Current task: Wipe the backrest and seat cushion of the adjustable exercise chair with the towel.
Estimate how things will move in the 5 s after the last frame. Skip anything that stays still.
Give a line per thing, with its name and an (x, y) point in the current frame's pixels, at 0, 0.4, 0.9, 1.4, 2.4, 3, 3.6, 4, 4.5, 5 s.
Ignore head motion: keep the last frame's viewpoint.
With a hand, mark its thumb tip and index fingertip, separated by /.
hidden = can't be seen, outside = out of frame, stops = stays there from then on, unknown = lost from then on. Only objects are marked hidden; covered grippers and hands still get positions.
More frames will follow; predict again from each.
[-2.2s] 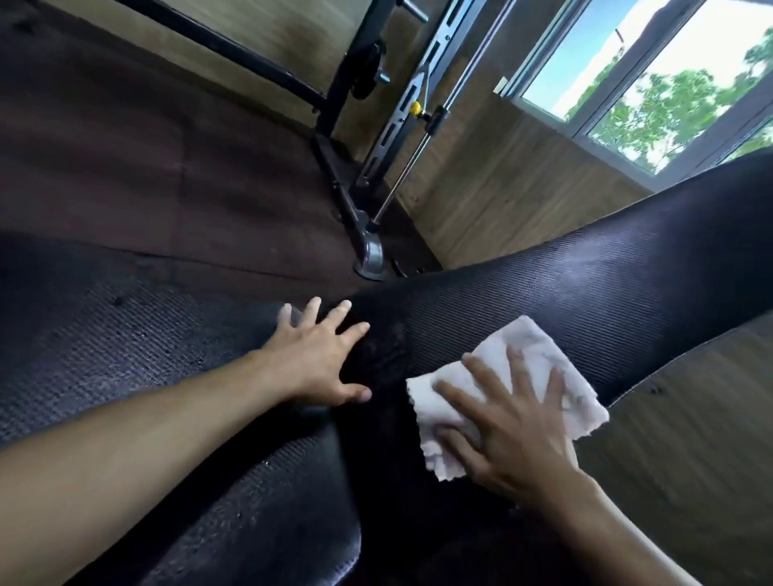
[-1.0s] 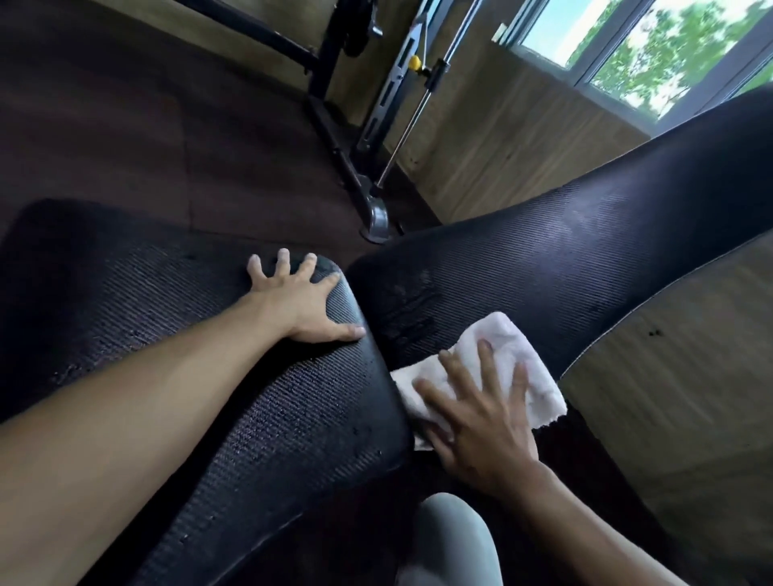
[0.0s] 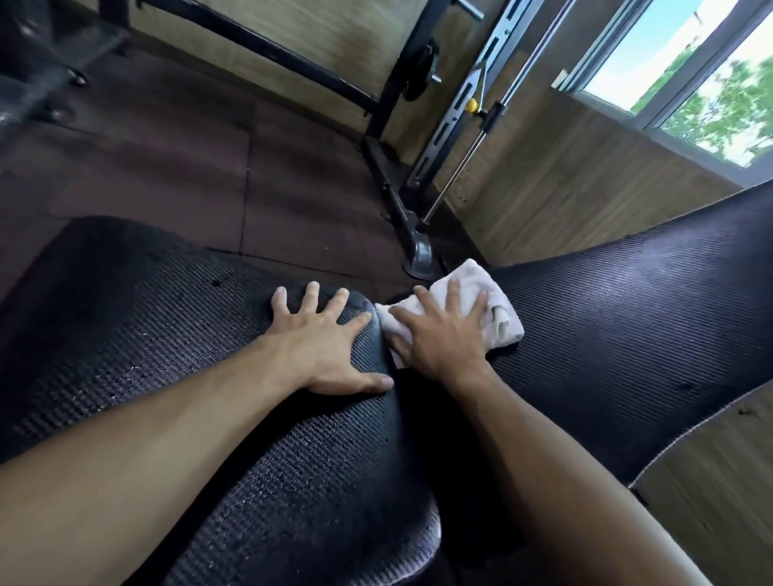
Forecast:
white towel: (455, 314) (462, 285) (644, 279) (646, 393) (331, 470) (381, 371) (360, 475) (305, 429) (313, 418) (315, 411)
left hand: (393, 381)/(370, 307) (390, 383)/(367, 308) (393, 381)/(367, 307) (396, 380)/(368, 307) (342, 418)/(295, 399) (328, 375)/(316, 331) (307, 476)/(285, 479) (233, 358)/(193, 350) (188, 412)/(213, 323) (186, 413)/(213, 323)
right hand: (390, 333)/(394, 307) (403, 290)/(421, 290) (574, 261)/(587, 258) (553, 379)/(571, 361) (376, 392)/(403, 350) (448, 307)/(483, 307) (362, 373)/(384, 324) (341, 321)/(358, 292) (243, 409)/(292, 359) (250, 403)/(293, 359)

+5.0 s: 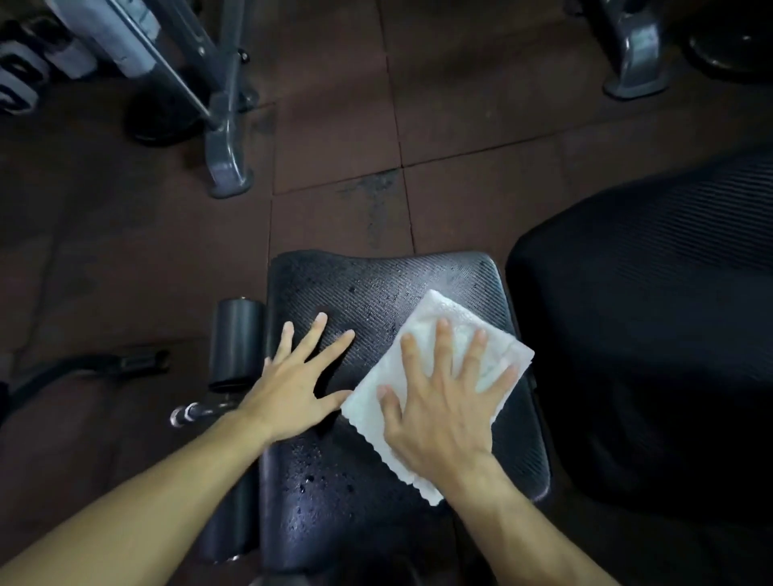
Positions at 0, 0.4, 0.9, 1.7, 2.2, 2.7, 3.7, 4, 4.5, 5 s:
white towel: (435, 387) (431, 383) (430, 313) (431, 309) (442, 372) (449, 457) (357, 338) (341, 306) (310, 290) (308, 366)
left hand: (354, 395)/(352, 333) (354, 392)/(344, 329) (344, 322)/(341, 277) (344, 327)/(340, 280) (348, 374)/(342, 322) (330, 422)/(325, 363) (271, 357)/(271, 308) (267, 358)/(265, 303) (239, 368)/(235, 321) (218, 381)/(211, 350)
right hand: (384, 392)/(416, 342) (376, 383)/(419, 332) (380, 305)/(413, 268) (379, 274)/(406, 239) (384, 361)/(399, 318) (391, 448)/(424, 404) (310, 322)/(324, 279) (296, 296)/(304, 256) (264, 296)/(261, 264) (263, 413)/(260, 386)

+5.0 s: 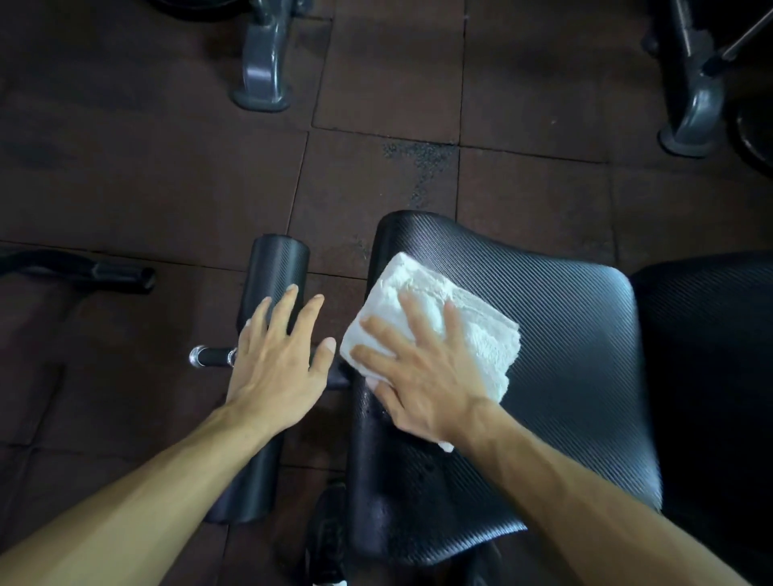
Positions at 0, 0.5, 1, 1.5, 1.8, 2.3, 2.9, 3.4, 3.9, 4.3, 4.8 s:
white towel: (432, 344) (433, 371) (434, 386) (416, 527) (435, 497) (512, 428) (533, 383) (568, 351) (612, 379) (663, 422) (570, 387)
left hand: (326, 338)/(314, 299) (485, 395)/(465, 327) (511, 401)/(465, 338) (501, 540)/(442, 473) (524, 529)/(477, 452) (593, 447)/(573, 365) (433, 329)/(434, 301) (494, 362)/(462, 334) (576, 393)/(555, 389) (628, 355)/(584, 326) (479, 344)/(482, 314)
right hand: (377, 385)/(364, 352) (521, 389)/(528, 342) (535, 406)/(534, 359) (515, 437)/(510, 389) (596, 433)/(587, 382) (615, 425)/(609, 373) (473, 368)/(477, 330) (544, 305)/(542, 264) (620, 332)/(622, 314) (741, 368)/outside (508, 368)/(535, 316)

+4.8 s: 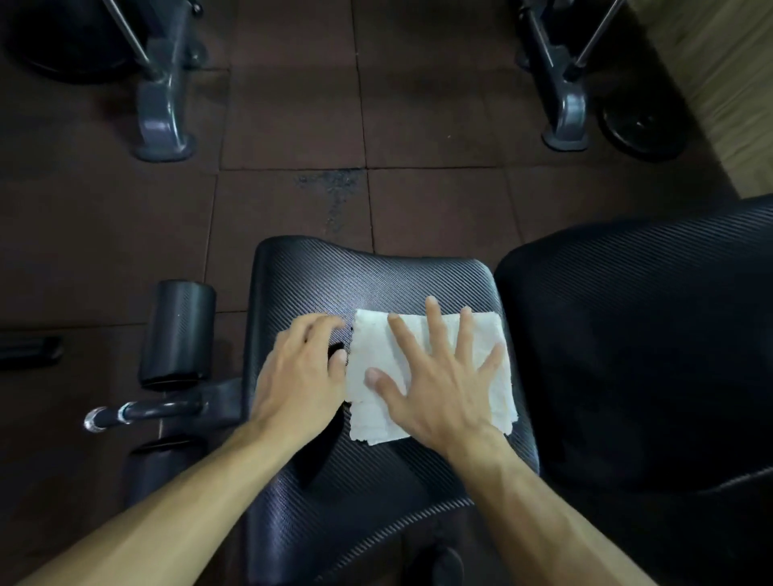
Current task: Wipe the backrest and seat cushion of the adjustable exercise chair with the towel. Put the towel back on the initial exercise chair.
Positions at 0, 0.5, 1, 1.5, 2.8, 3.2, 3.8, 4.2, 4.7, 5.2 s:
white towel: (431, 375) (429, 376) (435, 380) (560, 226) hidden hidden hidden hidden hidden hidden
left hand: (339, 351)/(341, 322) (318, 359)/(320, 331) (306, 380)/(317, 348) (331, 353)/(312, 212) unknown
right hand: (370, 369)/(396, 315) (361, 378)/(399, 328) (398, 383)/(410, 350) (545, 248)/(519, 159) unknown

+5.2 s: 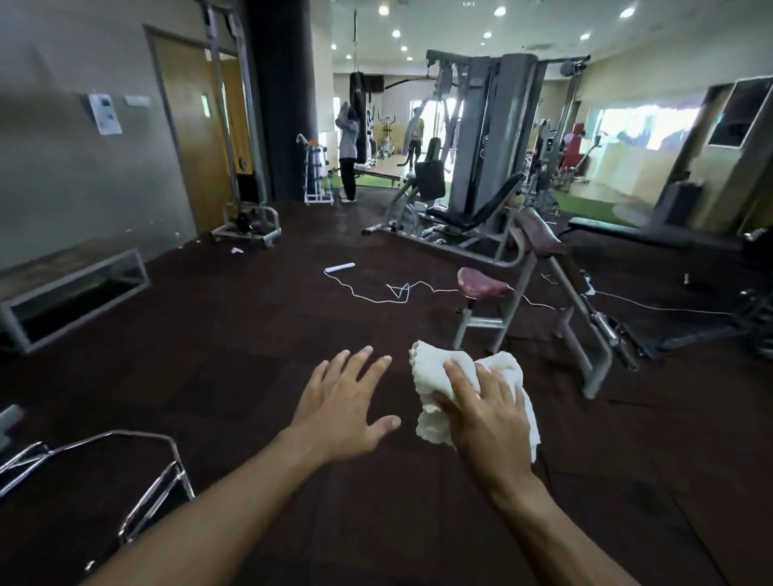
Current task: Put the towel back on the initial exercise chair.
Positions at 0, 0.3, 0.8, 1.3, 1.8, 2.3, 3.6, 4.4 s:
white towel: (473, 396) (438, 292) (431, 229) (479, 209) (530, 222) (543, 225) (549, 231) (547, 234)
left hand: (400, 412)/(389, 347) (386, 291)/(376, 256) (400, 227)/(397, 208) (457, 204)/(458, 193) (509, 209)/(520, 202) (537, 212)/(547, 214) (559, 225)/(562, 223) (544, 229)/(555, 234)
right hand: (454, 407)/(449, 371) (431, 323)/(423, 282) (421, 237)/(423, 221) (470, 209)/(476, 206) (519, 227)/(530, 216) (539, 219)/(552, 223) (568, 227)/(573, 231) (546, 230)/(557, 238)

